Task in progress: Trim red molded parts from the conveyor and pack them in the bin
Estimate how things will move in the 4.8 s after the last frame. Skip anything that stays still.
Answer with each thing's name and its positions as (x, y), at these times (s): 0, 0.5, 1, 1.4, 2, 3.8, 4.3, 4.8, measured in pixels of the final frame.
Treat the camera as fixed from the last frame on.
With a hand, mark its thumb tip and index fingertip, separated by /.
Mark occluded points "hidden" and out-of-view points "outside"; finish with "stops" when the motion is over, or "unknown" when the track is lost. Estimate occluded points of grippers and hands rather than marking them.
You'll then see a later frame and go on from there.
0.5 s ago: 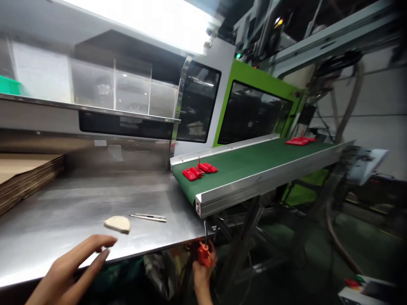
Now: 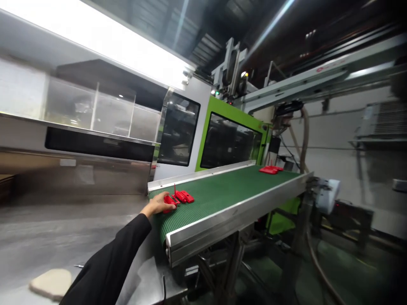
red molded plastic part: (144, 217) (89, 252) (38, 280) (33, 288) outside hidden outside outside
red molded plastic part: (173, 210) (149, 241) (113, 271) (115, 262) (99, 290) hidden (93, 287) (93, 287)
red plastic sprue runner: (159, 210) (123, 242) (81, 274) (77, 280) (32, 290) outside hidden hidden
metal trimming knife: (80, 266) (80, 266) (80, 266) (80, 266) (80, 266) (80, 266) (80, 266) (93, 257)

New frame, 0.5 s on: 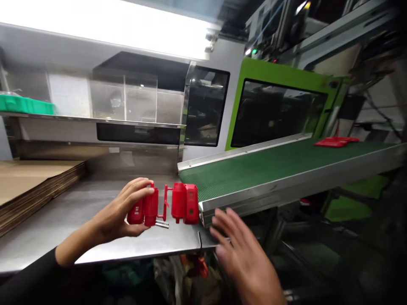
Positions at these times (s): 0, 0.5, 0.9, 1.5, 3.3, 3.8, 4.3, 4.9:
red molded plastic part: (144, 207) (119, 218) (117, 222) (94, 228) hidden outside outside outside
red molded plastic part: (185, 202) (162, 218) (162, 214) (153, 233) hidden (148, 232) stops
red plastic sprue runner: (165, 202) (142, 218) (140, 222) (117, 223) hidden hidden hidden hidden
metal trimming knife: (159, 224) (159, 224) (159, 224) (159, 224) (159, 224) (159, 224) (150, 212) outside
left hand: (147, 216)/(155, 188) (114, 214)/(120, 189) (120, 215)/(122, 200) (97, 219)/(100, 207) unknown

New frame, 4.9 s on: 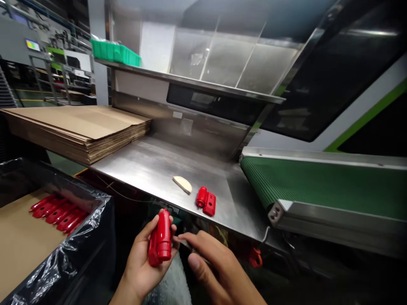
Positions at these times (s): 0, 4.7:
red molded plastic part: (161, 238) (175, 273)
metal trimming knife: (195, 252) (206, 292)
left hand: (161, 219)/(166, 216) (175, 241)/(183, 227)
right hand: (191, 263)/(180, 240) (198, 295)/(189, 291)

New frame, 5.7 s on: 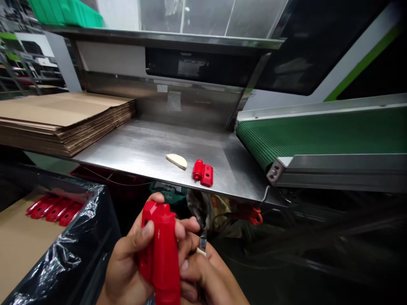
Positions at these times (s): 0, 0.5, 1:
red molded plastic part: (160, 252) (158, 225) (155, 230)
metal trimming knife: (202, 246) (207, 258) (211, 269)
left hand: (155, 223)/(161, 201) (152, 209)/(155, 193) (163, 257)/(146, 193)

